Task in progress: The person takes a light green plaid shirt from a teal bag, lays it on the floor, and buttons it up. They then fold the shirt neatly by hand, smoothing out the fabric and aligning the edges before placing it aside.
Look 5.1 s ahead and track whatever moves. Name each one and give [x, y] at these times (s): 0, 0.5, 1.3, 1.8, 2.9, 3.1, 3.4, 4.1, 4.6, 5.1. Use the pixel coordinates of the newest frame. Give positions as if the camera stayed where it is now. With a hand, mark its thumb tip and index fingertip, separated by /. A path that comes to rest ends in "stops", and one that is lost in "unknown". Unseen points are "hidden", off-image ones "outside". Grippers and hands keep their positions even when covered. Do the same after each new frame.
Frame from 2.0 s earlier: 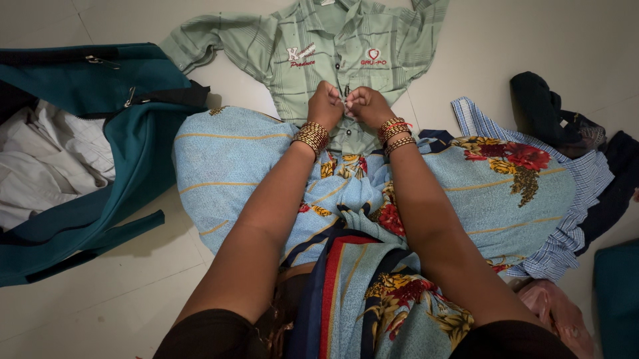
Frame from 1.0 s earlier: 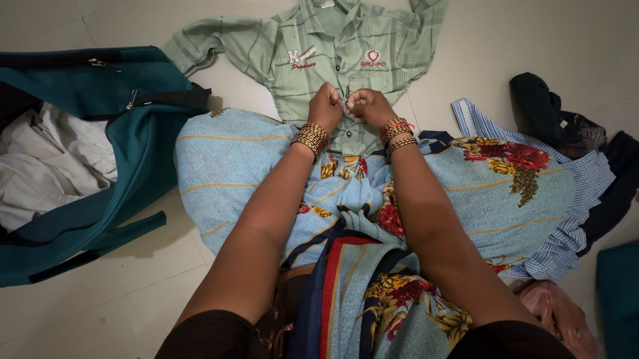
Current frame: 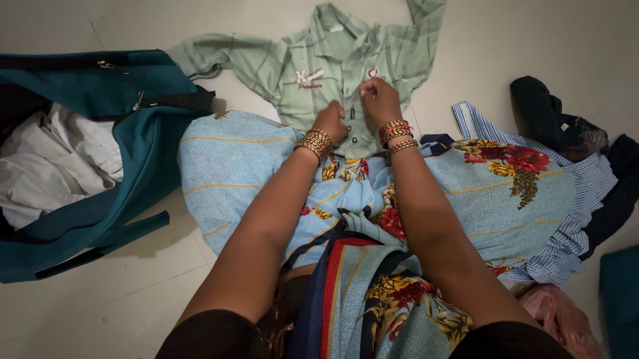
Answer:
left hand: [343, 129]/[340, 116] [347, 136]/[342, 122] [344, 104]/[346, 99] [347, 105]/[345, 101] [344, 103]/[343, 104] [343, 103]/[342, 104] [342, 103]/[340, 103] [340, 102]/[341, 100] [342, 102]/[337, 94] [340, 101]/[335, 94]
right hand: [365, 92]/[364, 92] [381, 105]/[387, 106] [360, 100]/[364, 100] [355, 103]/[356, 105] [352, 108]/[352, 102] stops

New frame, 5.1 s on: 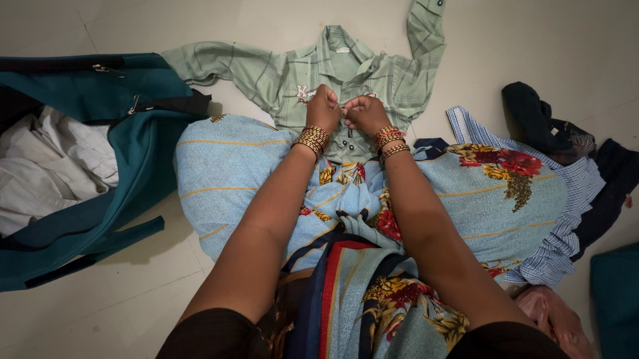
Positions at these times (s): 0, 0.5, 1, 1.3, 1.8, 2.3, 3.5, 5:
light green plaid shirt: [342, 106] [343, 105] [342, 104] [343, 103] [341, 101] [338, 104] [349, 82] [362, 111]
left hand: [338, 106]/[332, 99] [339, 104]/[331, 99] [339, 104]/[331, 99] [336, 102]/[332, 100] [332, 96]/[331, 92] [249, 84]/[239, 75] [256, 70]/[236, 42] [353, 140]/[350, 129]
right hand: [346, 111]/[346, 109] [346, 110]/[346, 107] [348, 107]/[348, 104] [347, 106]/[347, 104] [346, 106]/[342, 103] [443, 69]/[445, 58] [457, 63]/[462, 36] [392, 87]/[390, 72]

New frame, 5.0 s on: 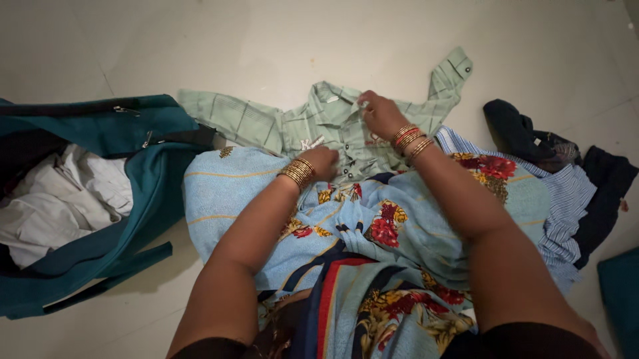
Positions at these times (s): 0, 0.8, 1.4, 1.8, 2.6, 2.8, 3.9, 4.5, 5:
light green plaid shirt: [342, 143] [348, 144] [349, 146] [350, 143] [349, 143] [348, 131] [343, 138] [336, 124] [337, 104]
left hand: [336, 169]/[333, 160] [325, 120]/[319, 104] [328, 117]/[328, 104] [320, 104]/[318, 105] [309, 117]/[325, 101] [306, 110]/[314, 78] [512, 249]/[490, 238] [307, 140]/[293, 130] [284, 112]/[268, 91]
right hand: [364, 117]/[361, 105] [375, 100]/[377, 93] [365, 111]/[370, 100] [377, 90]/[380, 85] [378, 96]/[369, 94] [380, 91]/[368, 71] [333, 154]/[324, 143] [347, 122]/[349, 123] [350, 89]/[350, 66]

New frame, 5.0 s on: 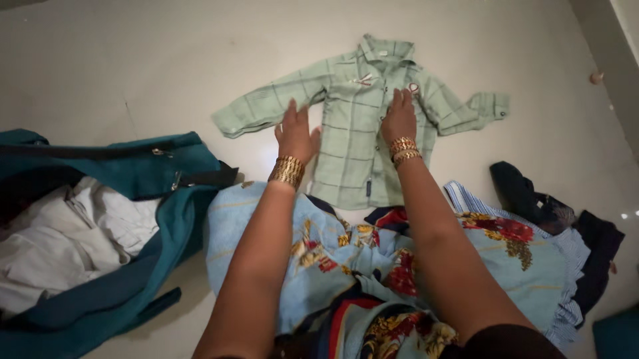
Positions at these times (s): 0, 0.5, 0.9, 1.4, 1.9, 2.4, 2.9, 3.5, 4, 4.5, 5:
light green plaid shirt: [371, 128] [377, 148] [391, 166] [381, 163] [377, 162] [376, 163] [371, 162] [370, 144] [379, 152] [372, 140] [375, 116]
left hand: [323, 133]/[309, 108] [284, 146]/[259, 129] [270, 147]/[246, 128] [319, 187]/[310, 177] [348, 247]/[344, 244] [359, 254]/[352, 255] [350, 239]/[336, 229] [390, 250]/[397, 230] [387, 255]/[393, 237] [377, 246]/[386, 225] [351, 183]/[348, 178]
right hand: [390, 116]/[394, 93] [348, 174]/[351, 155] [353, 124]/[348, 113] [332, 113]/[334, 93] [334, 141]/[342, 119] [320, 93]/[333, 71] [346, 134]/[353, 112] [408, 115]/[412, 105] [419, 104]/[428, 78] [431, 105]/[432, 85] [444, 217]/[440, 198]

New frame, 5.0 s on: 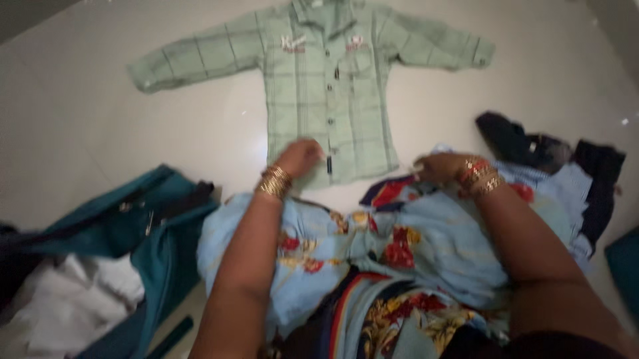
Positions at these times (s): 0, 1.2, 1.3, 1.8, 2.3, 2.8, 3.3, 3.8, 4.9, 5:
light green plaid shirt: [327, 92] [353, 116] [357, 113] [355, 106] [334, 114] [341, 131] [337, 147] [340, 157] [345, 151] [350, 145]
left hand: [320, 160]/[318, 157] [365, 216]/[367, 204] [332, 182]/[337, 174] [265, 146]/[262, 124] [268, 172]/[262, 171] [268, 171]/[252, 164] [263, 152]/[253, 150] [260, 160]/[257, 154] [261, 133]/[253, 127] [256, 129]/[249, 123]
right hand: [415, 172]/[410, 155] [400, 163]/[400, 146] [389, 167]/[387, 151] [393, 166]/[383, 144] [392, 152]/[376, 132] [392, 172]/[391, 161] [373, 173]/[376, 173] [384, 168]/[388, 162] [422, 108]/[423, 114] [435, 102]/[432, 108]

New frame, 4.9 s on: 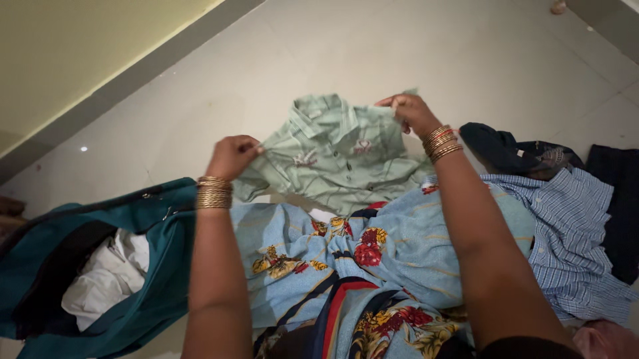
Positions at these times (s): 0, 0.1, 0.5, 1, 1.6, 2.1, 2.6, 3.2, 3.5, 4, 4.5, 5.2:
light green plaid shirt: [341, 160] [342, 152] [343, 107] [337, 45] [297, 96] [285, 105] [292, 105] [300, 113] [296, 111] [298, 108] [308, 122] [319, 116]
left hand: [261, 150]/[258, 147] [255, 146]/[251, 144] [239, 57]/[239, 55] [214, 11]/[213, 8] [265, 160]/[250, 155] [285, 157]/[264, 147] [280, 157]/[258, 150] [279, 163]/[263, 140] [294, 158]/[275, 155] [292, 166]/[281, 156] [308, 156]/[291, 142] [305, 150]/[289, 133]
right hand: [395, 110]/[398, 115] [402, 102]/[401, 108] [436, 41]/[439, 44] [421, 62]/[423, 66] [336, 194]/[329, 183] [354, 196]/[352, 185] [369, 125]/[368, 117] [387, 135]/[397, 117] [374, 159]/[376, 150] [328, 193]/[327, 191] [323, 146]/[322, 136] [408, 124]/[422, 105]

